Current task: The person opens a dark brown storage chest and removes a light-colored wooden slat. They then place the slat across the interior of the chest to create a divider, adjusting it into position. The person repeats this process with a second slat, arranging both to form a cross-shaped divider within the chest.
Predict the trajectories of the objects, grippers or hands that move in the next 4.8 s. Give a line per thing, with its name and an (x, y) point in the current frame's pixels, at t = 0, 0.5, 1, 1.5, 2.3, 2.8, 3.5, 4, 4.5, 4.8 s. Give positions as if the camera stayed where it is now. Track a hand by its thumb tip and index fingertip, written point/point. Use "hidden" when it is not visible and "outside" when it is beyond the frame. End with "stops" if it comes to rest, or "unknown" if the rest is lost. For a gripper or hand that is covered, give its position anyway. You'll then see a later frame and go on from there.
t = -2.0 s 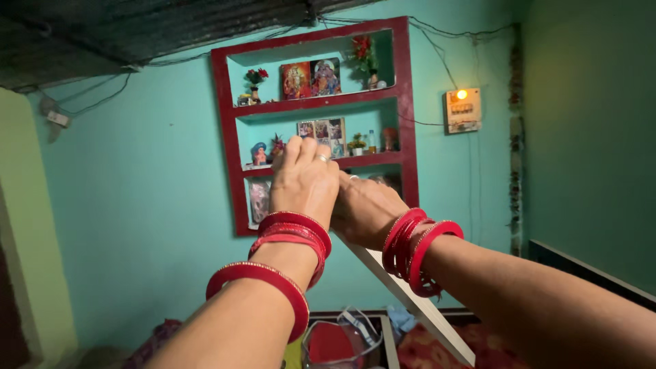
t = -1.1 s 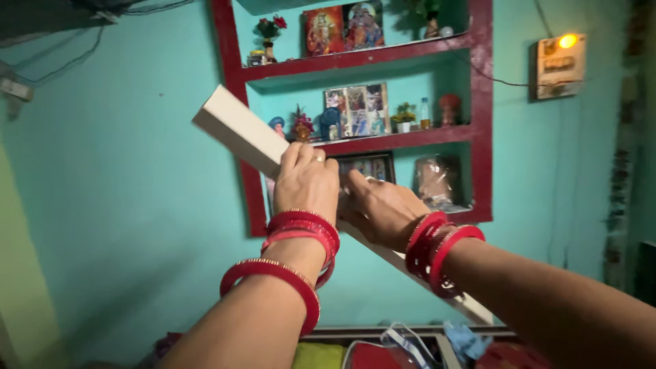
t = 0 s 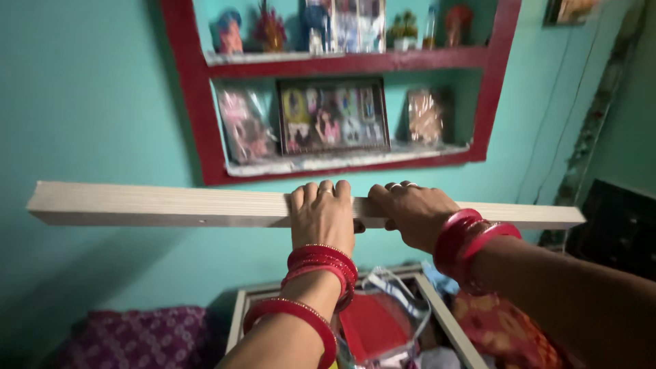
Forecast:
light wooden slat: (333, 208) (330, 273) (335, 326) (347, 339) (353, 353) (354, 356) (359, 354) (367, 365) outside outside
left hand: (339, 211)/(340, 193) (333, 268)/(334, 256) (330, 326)/(333, 315) (340, 343)/(341, 335) (345, 354)/(344, 345) (349, 356)/(349, 352) (357, 343)/(354, 349) (408, 346)/(404, 342) outside/(425, 357) (426, 349)/(417, 353)
right hand: (392, 220)/(384, 201) (369, 276)/(358, 259) (367, 333)/(354, 315) (371, 343)/(356, 328) (376, 355)/(361, 341) (376, 356)/(361, 343) (364, 347)/(367, 351) (412, 341)/(416, 329) (433, 350)/(440, 335) (437, 349)/(441, 347)

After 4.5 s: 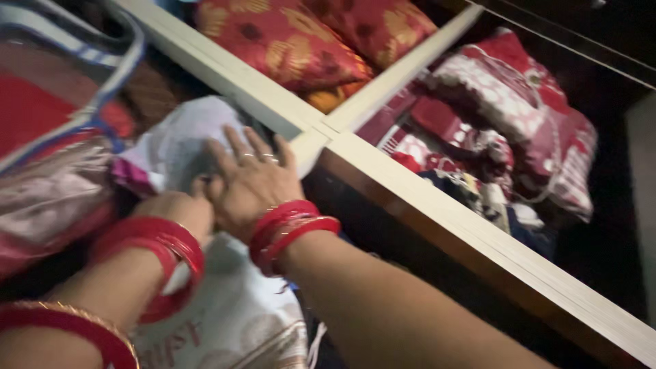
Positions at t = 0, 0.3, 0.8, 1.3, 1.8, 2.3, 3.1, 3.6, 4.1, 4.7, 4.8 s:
light wooden slat: (200, 228) (215, 215) (260, 222) (257, 250) (227, 245) (167, 306) (29, 339) outside outside outside outside
left hand: (214, 229)/(197, 183) (192, 179)/(178, 190) (224, 173)/(176, 128) (226, 186)/(184, 137) (205, 193)/(177, 146) (136, 261)/(120, 191) outside outside outside outside outside
right hand: (207, 181)/(214, 140) (216, 173)/(222, 160) (228, 161)/(252, 103) (222, 142)/(251, 79) (211, 170)/(233, 128) (143, 234)/(148, 190) outside outside outside outside outside

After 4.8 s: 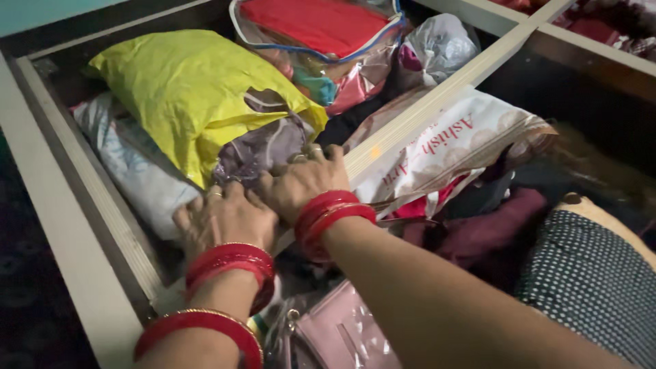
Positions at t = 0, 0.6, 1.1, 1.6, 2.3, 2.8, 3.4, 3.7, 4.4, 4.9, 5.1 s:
light wooden slat: (364, 159) (378, 154) (368, 169) (360, 161) (368, 181) (375, 183) (368, 183) (362, 170) (372, 175) (374, 172) (369, 157)
left hand: (250, 191)/(237, 190) (257, 186)/(237, 175) (237, 198)/(207, 149) (238, 183)/(209, 142) (247, 197)/(206, 150) (250, 202)/(198, 165) (234, 208)/(206, 164) (231, 207)/(202, 167) (250, 198)/(209, 170) (241, 198)/(206, 165) (241, 187)/(240, 201)
right hand: (263, 178)/(278, 175) (272, 178)/(292, 160) (257, 155)/(273, 102) (246, 165)/(260, 112) (257, 194)/(274, 154) (256, 196)/(263, 158) (259, 178)/(268, 134) (254, 182)/(267, 136) (253, 181)/(264, 138) (256, 195)/(269, 148) (254, 190)/(262, 190)

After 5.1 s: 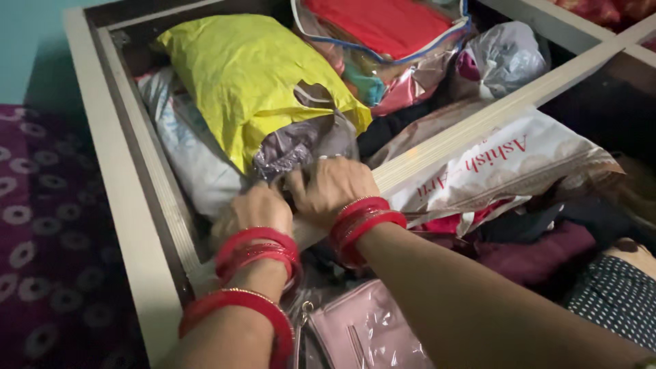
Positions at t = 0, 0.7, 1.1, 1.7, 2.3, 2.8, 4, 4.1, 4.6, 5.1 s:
light wooden slat: (422, 159) (426, 162) (422, 162) (422, 164) (413, 155) (439, 163) hidden hidden hidden hidden
left hand: (277, 182)/(271, 197) (266, 183)/(268, 207) (280, 189)/(276, 204) (274, 207)/(261, 220) (257, 197)/(249, 209) (211, 233)/(64, 9) unknown
right hand: (293, 187)/(298, 186) (303, 207)/(306, 207) (295, 189)/(304, 195) (289, 213)/(296, 207) (271, 201)/(283, 204) (397, 149)/(399, 57) unknown

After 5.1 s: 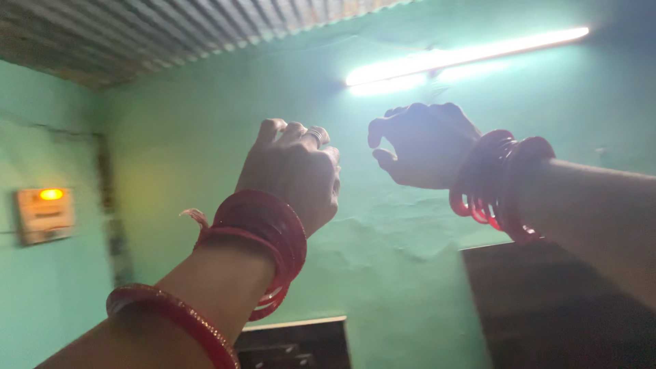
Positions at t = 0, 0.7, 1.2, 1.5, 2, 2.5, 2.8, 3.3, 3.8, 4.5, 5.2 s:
dark brown wooden panel: (559, 313) (559, 313) (559, 313) (559, 313) (602, 287) (612, 314) (624, 319) (636, 326) (646, 318) outside outside
left hand: (330, 172)/(322, 169) (481, 186)/(473, 183) (554, 188)/(543, 187) (560, 212)/(553, 209) (568, 265)/(565, 259) (562, 280)/(561, 275) (561, 274)/(559, 272) (586, 295)/(571, 274) (603, 267)/(591, 270) (629, 271)/(609, 281) (637, 272)/(615, 283)
right hand: (379, 155)/(380, 144) (534, 161)/(541, 160) (595, 185)/(599, 187) (599, 209)/(602, 211) (599, 267)/(597, 264) (594, 285)/(580, 263) (598, 285)/(583, 267) (604, 295)/(593, 272) (609, 277)/(608, 265) (628, 287)/(634, 282) (630, 290)/(631, 288)

